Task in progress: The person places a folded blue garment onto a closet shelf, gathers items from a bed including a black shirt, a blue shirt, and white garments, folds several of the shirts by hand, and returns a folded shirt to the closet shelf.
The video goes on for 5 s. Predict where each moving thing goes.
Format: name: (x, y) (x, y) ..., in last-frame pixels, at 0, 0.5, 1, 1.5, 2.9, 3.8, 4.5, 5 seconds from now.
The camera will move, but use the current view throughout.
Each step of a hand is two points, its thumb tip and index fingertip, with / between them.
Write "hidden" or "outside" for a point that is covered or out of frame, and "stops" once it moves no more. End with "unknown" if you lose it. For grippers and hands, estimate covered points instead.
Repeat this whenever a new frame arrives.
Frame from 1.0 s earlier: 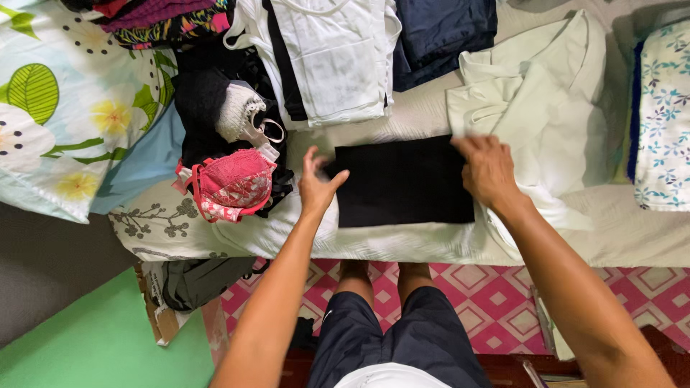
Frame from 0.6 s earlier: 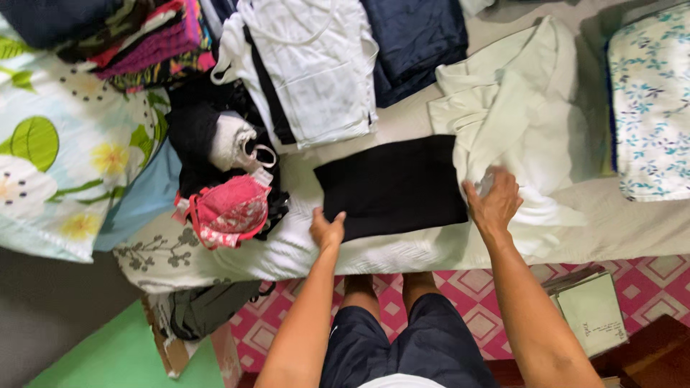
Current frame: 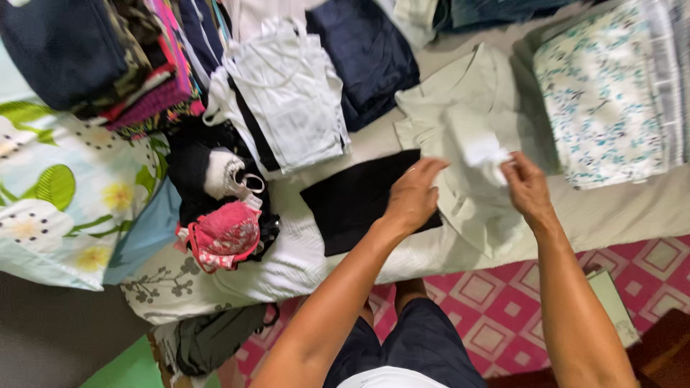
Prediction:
small white garment: (477, 167) (584, 257) (594, 215) (482, 386) outside (461, 263) (545, 183) (628, 162)
left hand: (434, 189)/(446, 163) (471, 214)/(481, 197) (344, 143)/(320, 127) (399, 211)/(375, 213) (534, 147)/(494, 117) (409, 237)/(415, 222) (471, 162)/(466, 117) (508, 108)/(507, 70)
right hand: (509, 162)/(507, 160) outside outside outside outside (515, 235)/(492, 215) (656, 121)/(676, 40) outside

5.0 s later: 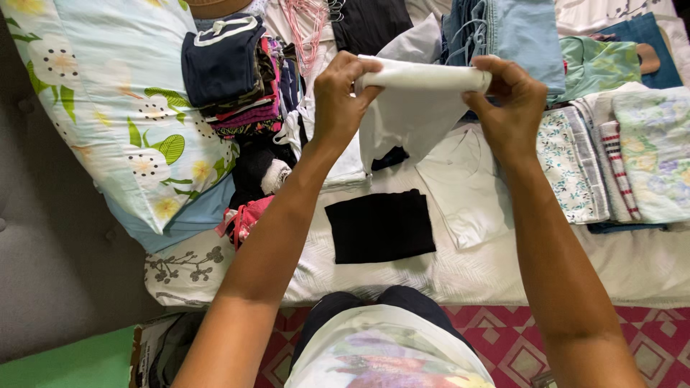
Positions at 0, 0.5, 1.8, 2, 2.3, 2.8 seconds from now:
small white garment: (415, 102) (402, 175) (362, 209) (361, 205) (361, 199) (370, 177)
left hand: (384, 87)/(379, 67) (373, 105)/(367, 91) (322, 221)/(310, 215) (327, 217)/(310, 217) (324, 221)/(316, 221) (315, 214)/(320, 219)
right hand: (460, 95)/(475, 61) (470, 174)/(472, 166) (397, 194)/(401, 193) (383, 193)/(396, 184) (378, 194)/(374, 182) (340, 213)/(346, 191)

